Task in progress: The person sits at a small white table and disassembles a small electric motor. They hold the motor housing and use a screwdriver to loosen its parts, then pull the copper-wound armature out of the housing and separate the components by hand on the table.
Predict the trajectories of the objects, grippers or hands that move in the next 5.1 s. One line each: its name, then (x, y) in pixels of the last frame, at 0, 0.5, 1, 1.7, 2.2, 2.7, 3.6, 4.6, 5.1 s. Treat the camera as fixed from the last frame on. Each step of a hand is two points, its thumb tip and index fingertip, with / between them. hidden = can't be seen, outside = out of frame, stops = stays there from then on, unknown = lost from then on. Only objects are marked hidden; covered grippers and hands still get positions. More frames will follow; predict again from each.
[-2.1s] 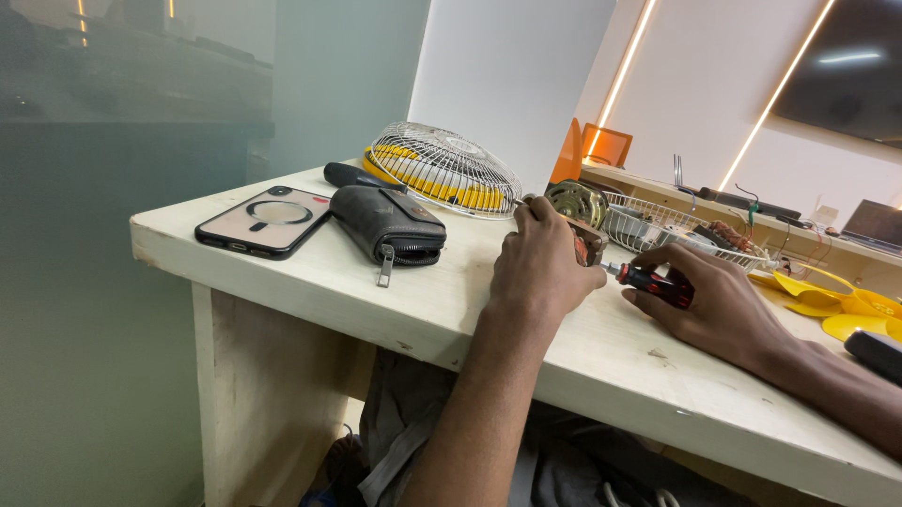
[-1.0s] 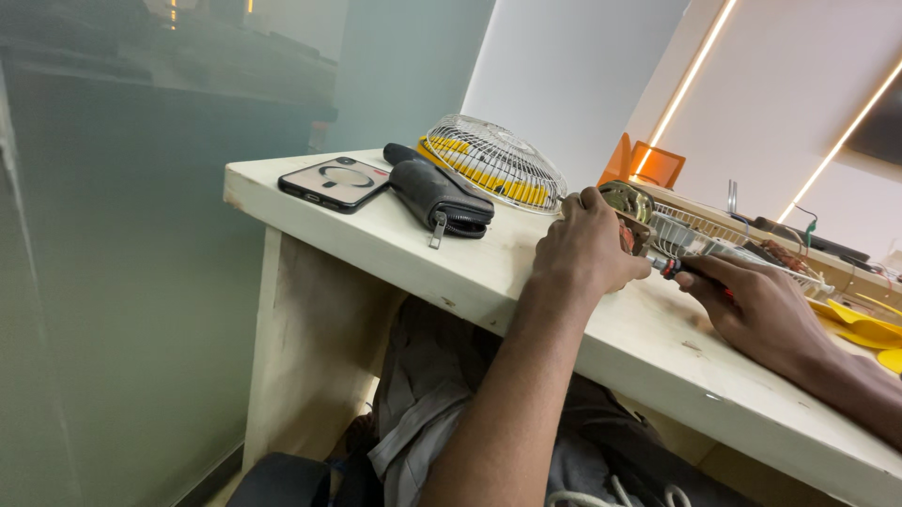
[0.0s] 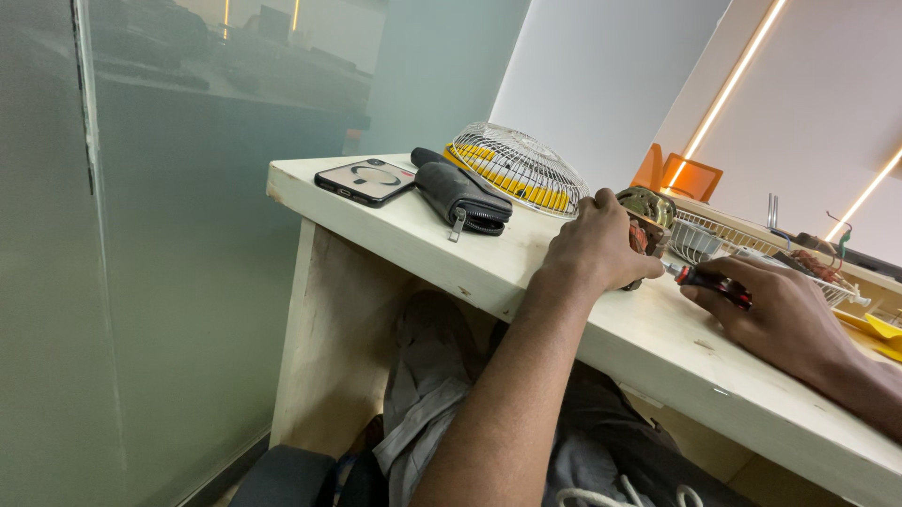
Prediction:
copper-wound motor stator: (640, 239) (639, 238) (639, 238) (653, 241) (659, 238) (659, 240) (654, 241) stops

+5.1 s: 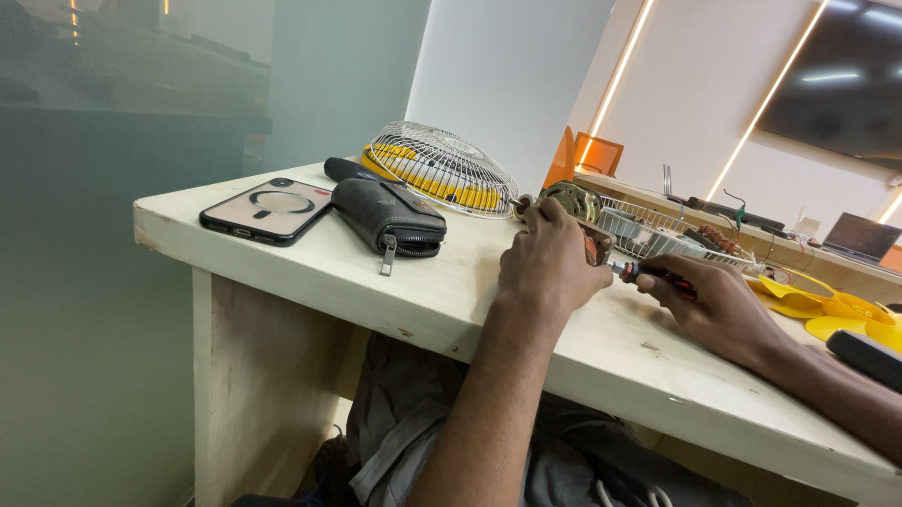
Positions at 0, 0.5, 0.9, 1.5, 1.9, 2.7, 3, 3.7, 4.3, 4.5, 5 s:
right hand: (639, 289)/(641, 272) (637, 291)/(643, 271) (626, 299)/(644, 272) (638, 291)/(638, 266) (633, 296)/(648, 271) (629, 296)/(637, 272) (631, 284)/(636, 270) (624, 299)/(641, 273) (628, 296)/(637, 275) (633, 285)/(634, 287) (632, 289)/(638, 278)

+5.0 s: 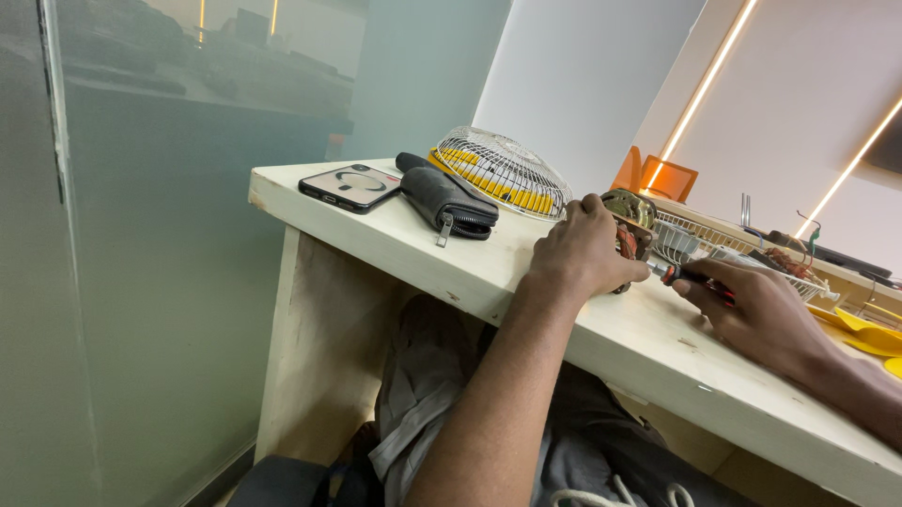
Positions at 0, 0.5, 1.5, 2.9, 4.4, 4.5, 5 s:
red and black screwdriver: (696, 280) (698, 280) (692, 281) hidden (724, 302) stops
copper-wound motor stator: (627, 242) (627, 243) (628, 244) (614, 233) (613, 222) (615, 222) (599, 238)
brass motor end cap: (644, 239) (644, 240) (645, 239) (631, 230) (634, 258) (635, 260) (641, 276)
left hand: (643, 283)/(585, 206) (643, 282)/(586, 205) (643, 281)/(585, 205) (632, 265)/(576, 203) (637, 244)/(567, 205) (638, 245)/(571, 208) (611, 264)/(559, 204)
right hand: (675, 290)/(684, 283) (674, 291)/(683, 273) (672, 291)/(675, 275) (671, 275)/(677, 243) (620, 246)/(615, 203) (623, 248)/(618, 203) (636, 253)/(633, 238)

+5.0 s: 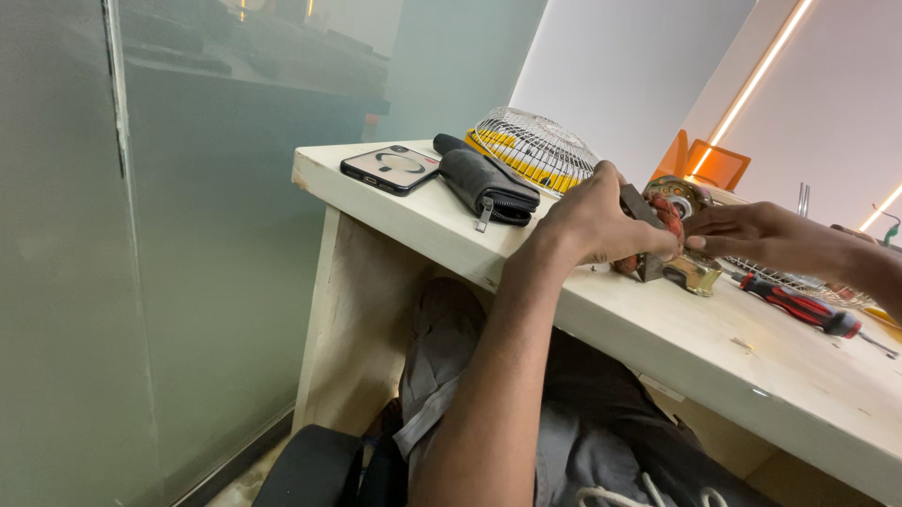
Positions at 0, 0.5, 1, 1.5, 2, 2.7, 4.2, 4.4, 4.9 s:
copper-wound motor stator: (651, 230) (635, 231) (648, 263) (688, 193) (716, 180) (705, 190) (698, 179) (701, 175) (699, 182)
brass motor end cap: (692, 270) (685, 263) (712, 206) (731, 212) (742, 206) (728, 215) (734, 200) (739, 190) (734, 206)
left hand: (664, 258)/(608, 191) (633, 280)/(598, 238) (662, 269)/(611, 198) (723, 219)/(642, 171) (759, 209)/(671, 159) (746, 214)/(656, 171) (751, 189)/(655, 163) (752, 195)/(659, 158) (749, 200)/(653, 166)
right hand: (689, 246)/(684, 230) (678, 284)/(671, 221) (751, 165)/(699, 171) (756, 167)/(684, 180) (760, 162)/(691, 171) (739, 169)/(674, 191) (764, 156)/(686, 170) (748, 155)/(677, 165) (754, 161)/(683, 176)

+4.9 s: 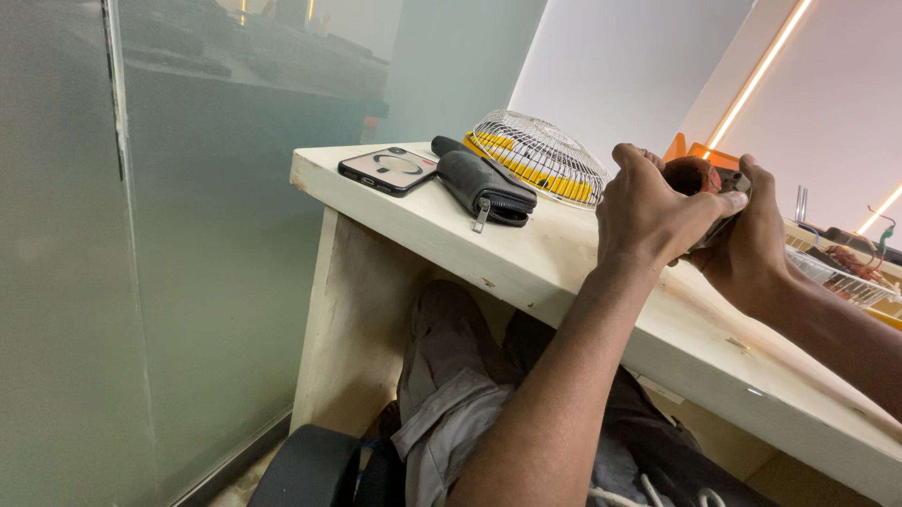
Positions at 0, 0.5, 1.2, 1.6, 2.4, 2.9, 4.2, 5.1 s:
copper-wound motor stator: (693, 182) (696, 177) (678, 170) (672, 171) (673, 181) (669, 185) (685, 196) (779, 163)
brass motor end cap: (729, 206) (732, 189) (721, 178) (715, 182) (714, 186) (708, 191) (715, 195) (779, 199)
left hand: (742, 200)/(648, 166) (738, 200)/(665, 161) (716, 163)/(639, 158) (700, 161)/(679, 177) (696, 168)/(659, 170) (687, 165)/(680, 170) (708, 187)/(683, 206) (683, 183)/(654, 171)
right hand: (748, 161)/(678, 176) (734, 158)/(672, 164) (730, 171)/(699, 135) (722, 171)/(696, 135) (715, 179)/(694, 140) (704, 183)/(688, 138) (748, 151)/(678, 157) (825, 148)/(763, 150)

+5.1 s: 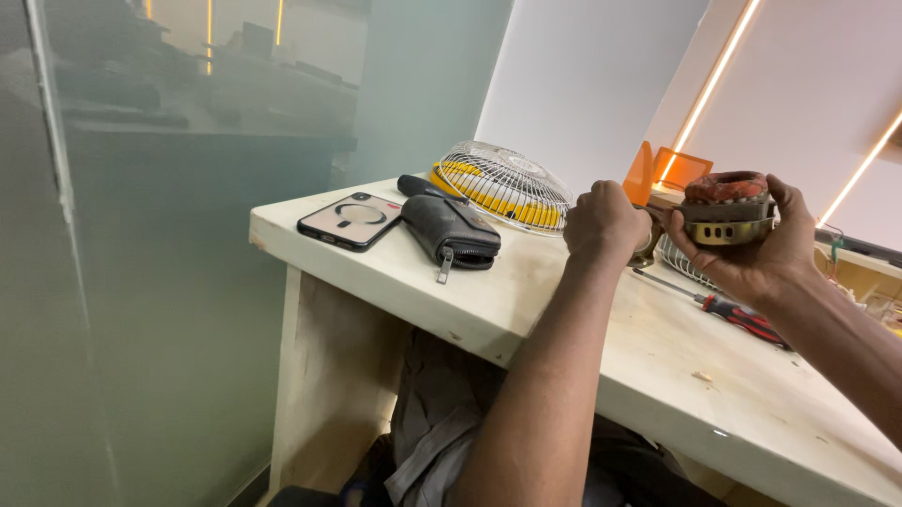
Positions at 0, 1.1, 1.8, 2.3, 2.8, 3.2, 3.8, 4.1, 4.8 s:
copper-wound motor stator: (726, 196) (735, 216) (733, 217) (720, 215) (698, 221) (689, 220) (686, 222) (683, 222) (700, 216)
brass motor end cap: (730, 230) (736, 250) (735, 251) (724, 251) (705, 257) (699, 257) (698, 258) (695, 258) (707, 254)
brass motor housing with rotor shaft: (644, 242) (647, 224) (636, 176) (623, 175) (626, 183) (622, 188) (624, 187) (613, 183) (627, 163)
left hand: (640, 218)/(613, 206) (656, 243)/(624, 206) (653, 155)/(599, 180) (636, 152)/(630, 163) (638, 145)/(627, 160) (637, 145)/(606, 171) (637, 156)/(608, 179) (629, 157)/(600, 177) (654, 165)/(625, 160)
right hand: (765, 182)/(711, 183) (775, 201)/(730, 203) (770, 200)/(726, 199) (760, 199)/(718, 197) (738, 196)/(688, 197) (728, 192)/(678, 194) (723, 192)/(677, 197) (722, 193)/(676, 198) (743, 193)/(690, 191)

